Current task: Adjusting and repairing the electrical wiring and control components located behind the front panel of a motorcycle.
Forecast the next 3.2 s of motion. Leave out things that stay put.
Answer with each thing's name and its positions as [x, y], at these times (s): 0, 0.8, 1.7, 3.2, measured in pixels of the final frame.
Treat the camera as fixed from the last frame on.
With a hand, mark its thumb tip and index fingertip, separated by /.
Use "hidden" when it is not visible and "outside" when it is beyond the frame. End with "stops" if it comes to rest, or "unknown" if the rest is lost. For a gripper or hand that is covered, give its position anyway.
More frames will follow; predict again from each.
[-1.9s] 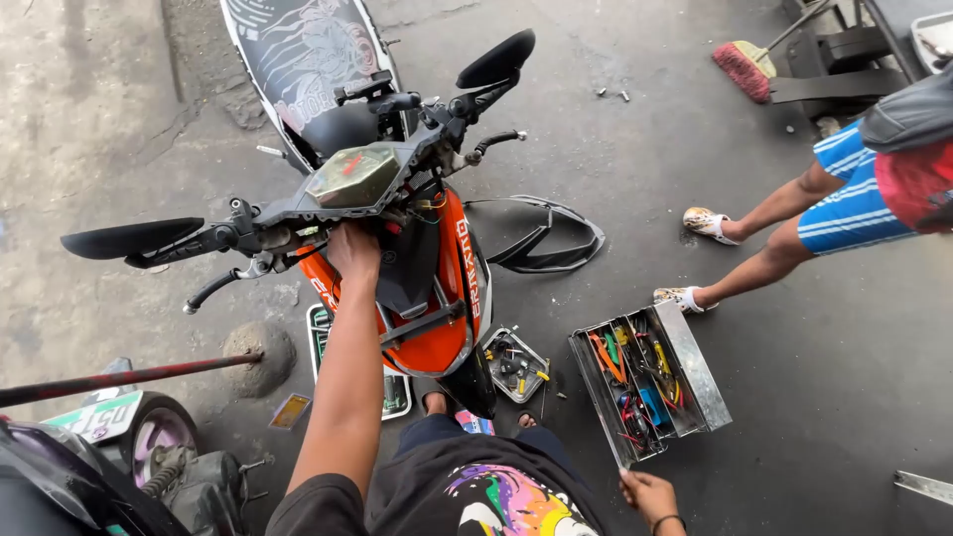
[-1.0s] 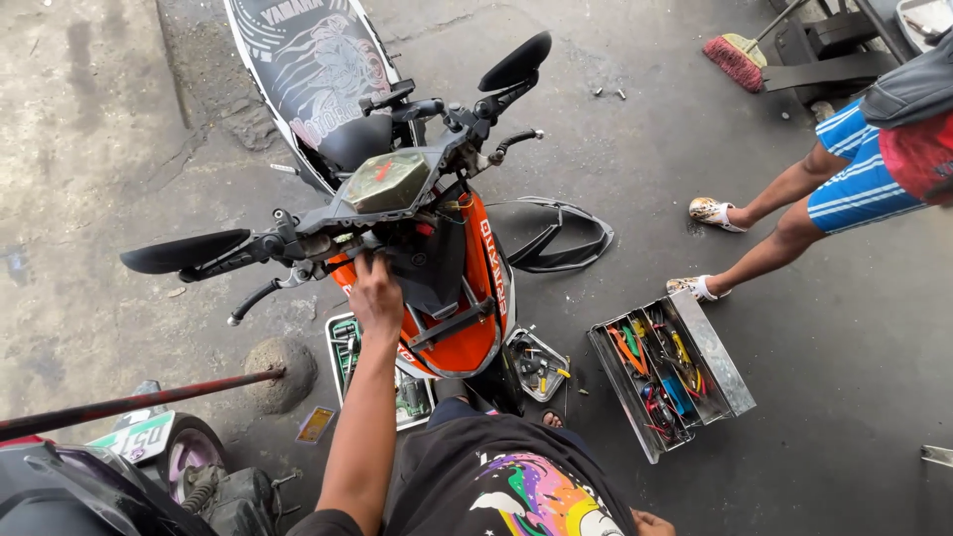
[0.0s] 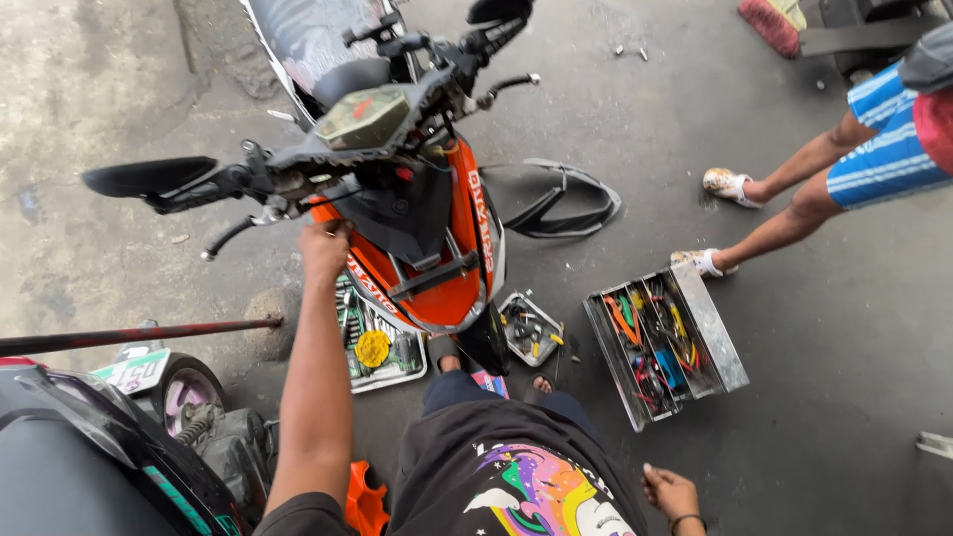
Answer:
white cigarette: [648, 469] [640, 389] hidden hidden
thin control cable: [343, 217] [344, 238] [348, 213] [379, 237]
left hand: [349, 226]/[351, 226] [332, 276]/[336, 285] [345, 227]/[344, 223] [398, 281]/[401, 280]
right hand: [642, 462]/[641, 473] [643, 391]/[636, 388] [375, 237]/[365, 232] [467, 312]/[461, 296]

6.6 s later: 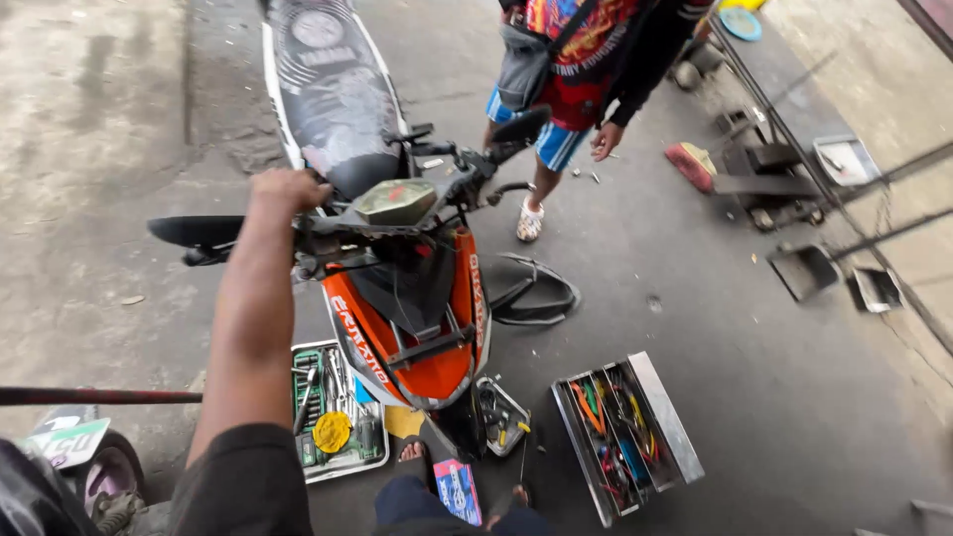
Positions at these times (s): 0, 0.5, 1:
left hand: [334, 184]/[315, 180] [360, 239]/[355, 248] [465, 494]/[471, 473]

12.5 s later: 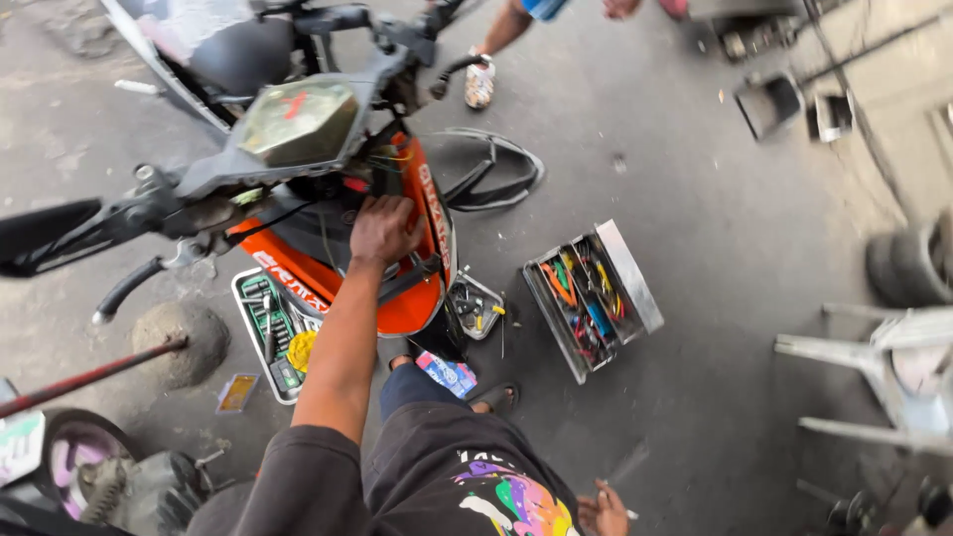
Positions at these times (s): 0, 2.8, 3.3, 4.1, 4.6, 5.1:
small black switch part: hidden hidden hidden hidden [431, 335] [500, 373]
left hand: [424, 216]/[411, 215] [404, 197]/[406, 216] [201, 128]/[164, 142] [408, 343]/[411, 345] [437, 348]/[406, 286] [503, 389]/[465, 338]

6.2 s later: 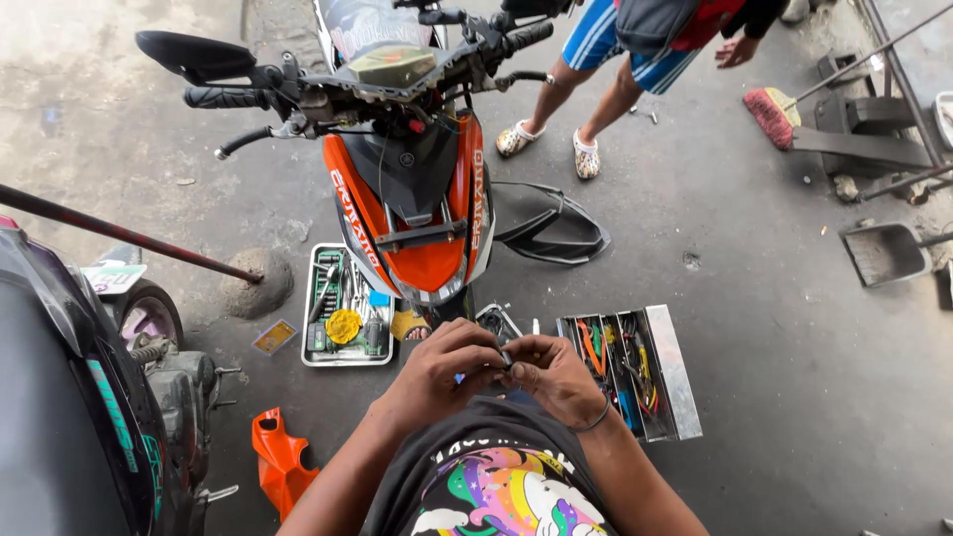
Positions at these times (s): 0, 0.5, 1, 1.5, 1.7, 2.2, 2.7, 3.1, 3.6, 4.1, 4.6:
small black switch part: [505, 359] [488, 339] [478, 327] [478, 329] [485, 328] [487, 318] [492, 318] [492, 318] [497, 322] [488, 318] [483, 322]
left hand: [499, 367]/[504, 367] [479, 345]/[494, 338] [462, 330]/[472, 327] [470, 329]/[476, 321] [477, 325]/[477, 324] [478, 324]/[487, 322] [477, 325]/[481, 311] [481, 323]/[490, 316] [476, 325]/[494, 306] [477, 318]/[482, 309] [471, 325]/[474, 322]
right hand: [510, 368]/[501, 351] [500, 340]/[486, 325] [489, 332]/[479, 319] [486, 328]/[475, 316] [492, 327]/[479, 317] [500, 322]/[484, 314] [504, 316]/[484, 310] [509, 320]/[488, 314] [506, 320]/[486, 312] [501, 315]/[481, 307] [495, 327]/[481, 316]

